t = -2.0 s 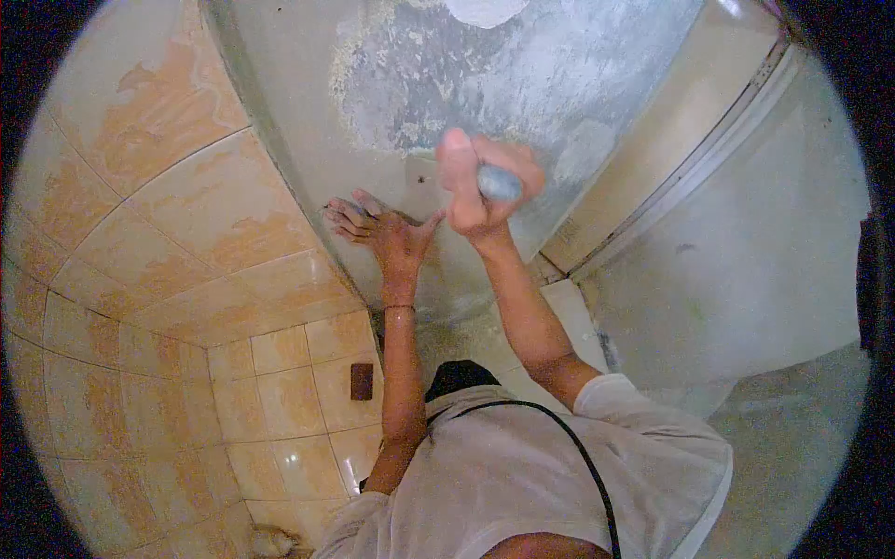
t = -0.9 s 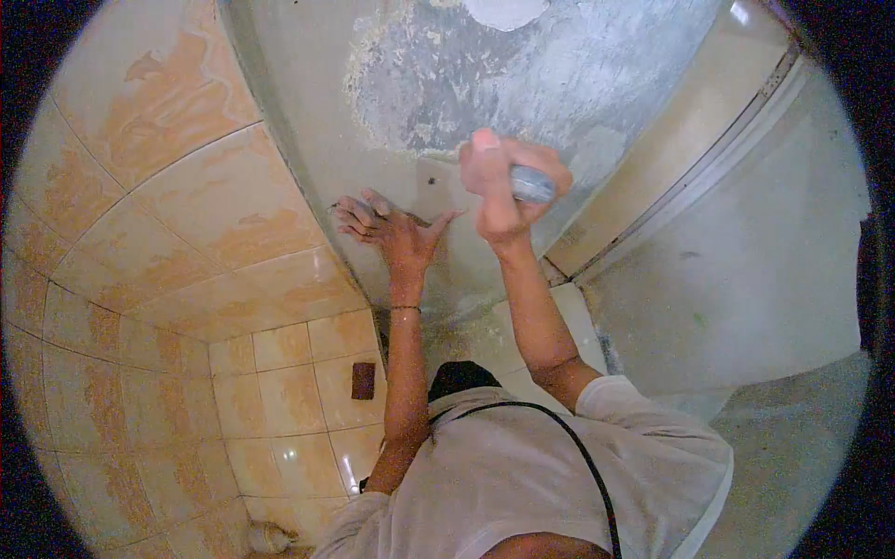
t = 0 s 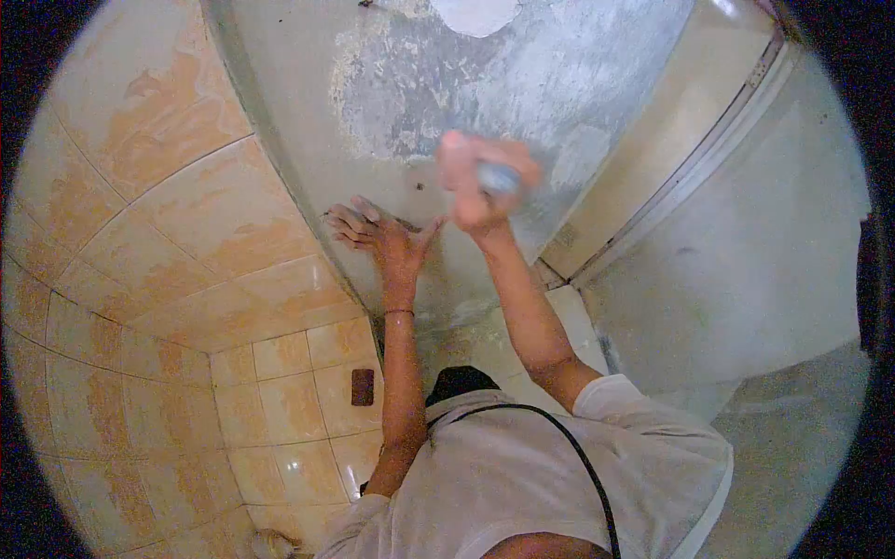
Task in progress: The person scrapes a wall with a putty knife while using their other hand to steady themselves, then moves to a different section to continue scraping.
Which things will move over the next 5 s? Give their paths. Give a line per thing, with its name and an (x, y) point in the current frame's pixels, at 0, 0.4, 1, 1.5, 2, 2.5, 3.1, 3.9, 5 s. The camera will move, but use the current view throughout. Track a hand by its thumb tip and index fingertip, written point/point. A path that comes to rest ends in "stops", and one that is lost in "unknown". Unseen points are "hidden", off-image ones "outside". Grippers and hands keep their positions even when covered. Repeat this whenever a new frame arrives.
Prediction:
putty knife with blue-grey handle: (459, 172) (461, 171) (467, 172) (493, 194) (472, 175) (503, 190) (501, 194) (484, 180) (409, 183)
right hand: (450, 145)/(451, 157) (454, 147)/(458, 156) (462, 160)/(471, 146) (493, 160)/(497, 201) (487, 143)/(481, 161) (514, 201)/(516, 196) (476, 177)/(489, 190) (492, 145)/(499, 188) (408, 153)/(418, 177)

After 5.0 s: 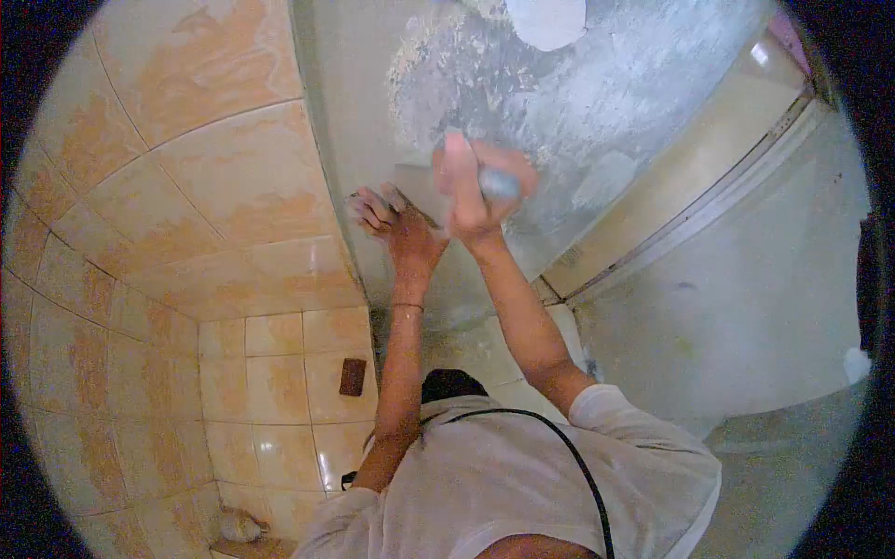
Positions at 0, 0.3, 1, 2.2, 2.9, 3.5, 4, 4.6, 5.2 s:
putty knife with blue-grey handle: (453, 179) (447, 178) (460, 181) (492, 187) (484, 200) (483, 198) (475, 181) (445, 173) (454, 167)
right hand: (458, 149)/(462, 175) (454, 149)/(444, 171) (453, 161)/(477, 157) (477, 145)/(483, 180) (470, 169)/(464, 190) (462, 163)/(464, 195) (467, 166)/(471, 188) (452, 154)/(449, 173) (453, 129)/(444, 160)

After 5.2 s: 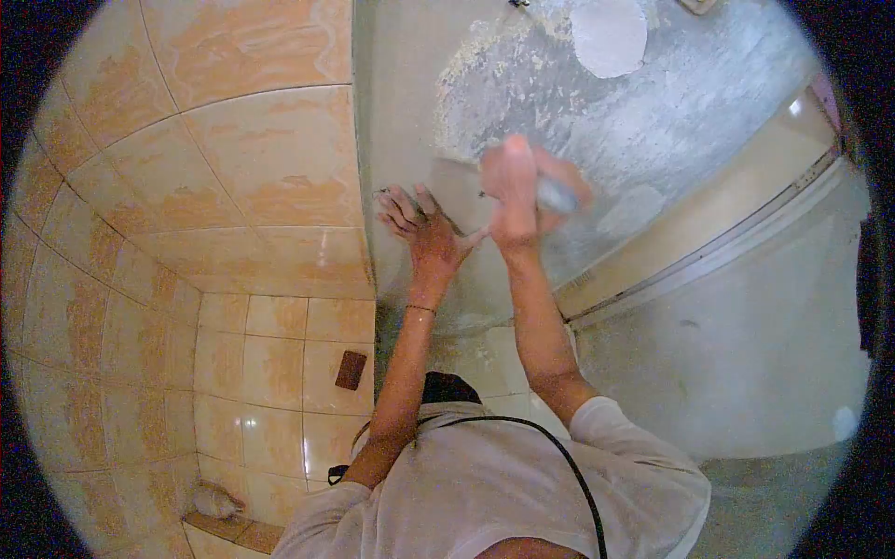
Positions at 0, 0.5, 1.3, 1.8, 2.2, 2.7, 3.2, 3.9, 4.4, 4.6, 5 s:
putty knife with blue-grey handle: (501, 182) (510, 188) (533, 208) (484, 188) (517, 196) (506, 179) (521, 197) (498, 182) (514, 179) (572, 199) (626, 266)
right hand: (505, 143)/(491, 173) (517, 147)/(514, 193) (506, 197)/(489, 195) (494, 179)/(495, 181) (522, 190)/(511, 171) (516, 162)/(519, 131) (503, 160)/(504, 172) (503, 186)/(515, 168) (515, 156)/(519, 160) (563, 178)/(560, 192) (642, 239)/(640, 238)

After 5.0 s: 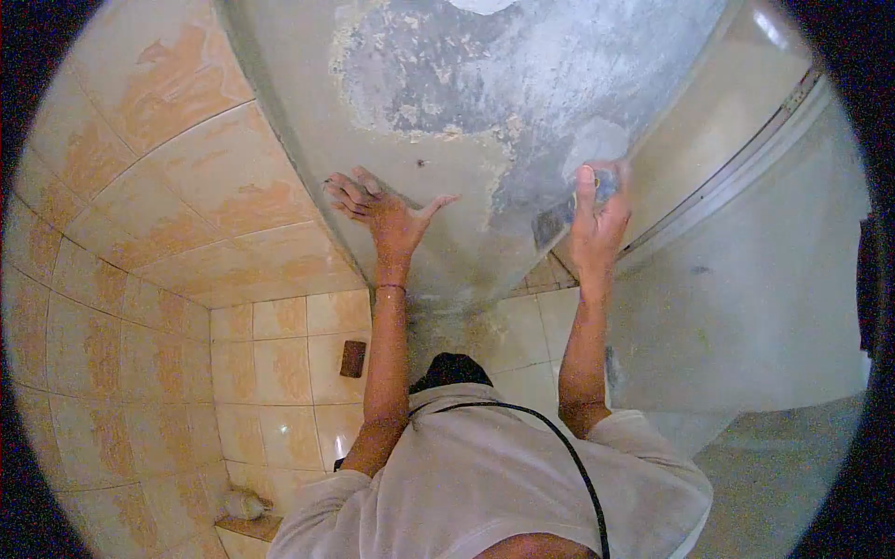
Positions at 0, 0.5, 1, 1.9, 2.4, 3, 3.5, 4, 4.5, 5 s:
putty knife with blue-grey handle: (576, 204) (512, 322) (526, 289) (535, 263) (517, 248) (528, 252) (534, 262) (514, 248) (521, 246) (532, 258)
left hand: (449, 200)/(355, 171) (448, 198)/(357, 172) (431, 187)/(387, 159) (465, 173)/(426, 141) (466, 171)/(427, 140) (460, 170)/(427, 141) stops
right hand: (584, 169)/(588, 171) (534, 326)/(524, 326) (534, 304)/(528, 285) (535, 269)/(534, 256) (524, 260)/(524, 250) (529, 259)/(525, 254) (539, 268)/(533, 262) (520, 257)/(517, 246) (524, 253)/(523, 237) (536, 266)/(534, 252)

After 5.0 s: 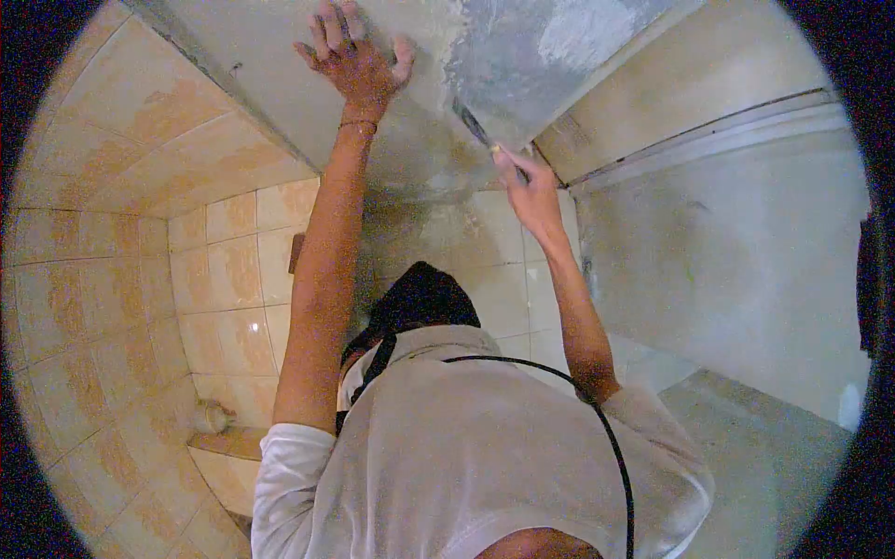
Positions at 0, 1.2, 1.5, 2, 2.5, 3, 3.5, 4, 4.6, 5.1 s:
putty knife with blue-grey handle: (494, 147) (487, 142) (487, 142) (467, 129) (475, 141) (494, 202) (593, 140) outside outside outside
right hand: (496, 157)/(498, 141) (487, 152)/(491, 142) (490, 151)/(488, 144) (467, 138)/(472, 124) (478, 149)/(477, 143) (494, 216)/(495, 211) (646, 96)/(619, 112) outside/(628, 47) outside outside

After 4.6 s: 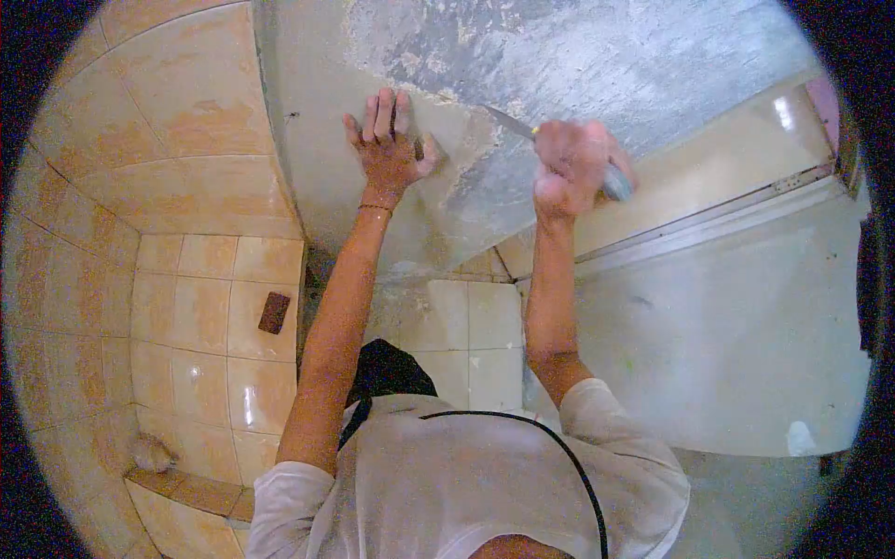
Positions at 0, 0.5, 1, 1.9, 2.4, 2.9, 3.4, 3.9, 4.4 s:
putty knife with blue-grey handle: (552, 144) (529, 141) (537, 151) (546, 157) (530, 158) (523, 154) (523, 151) (536, 152) (546, 147)
right hand: (586, 148)/(573, 165) (546, 116)/(547, 142) (557, 134)/(551, 142) (574, 157)/(565, 180) (526, 146)/(537, 178) (533, 128)/(524, 127) (563, 134)/(541, 155) (542, 116)/(539, 146) (554, 114)/(542, 117)

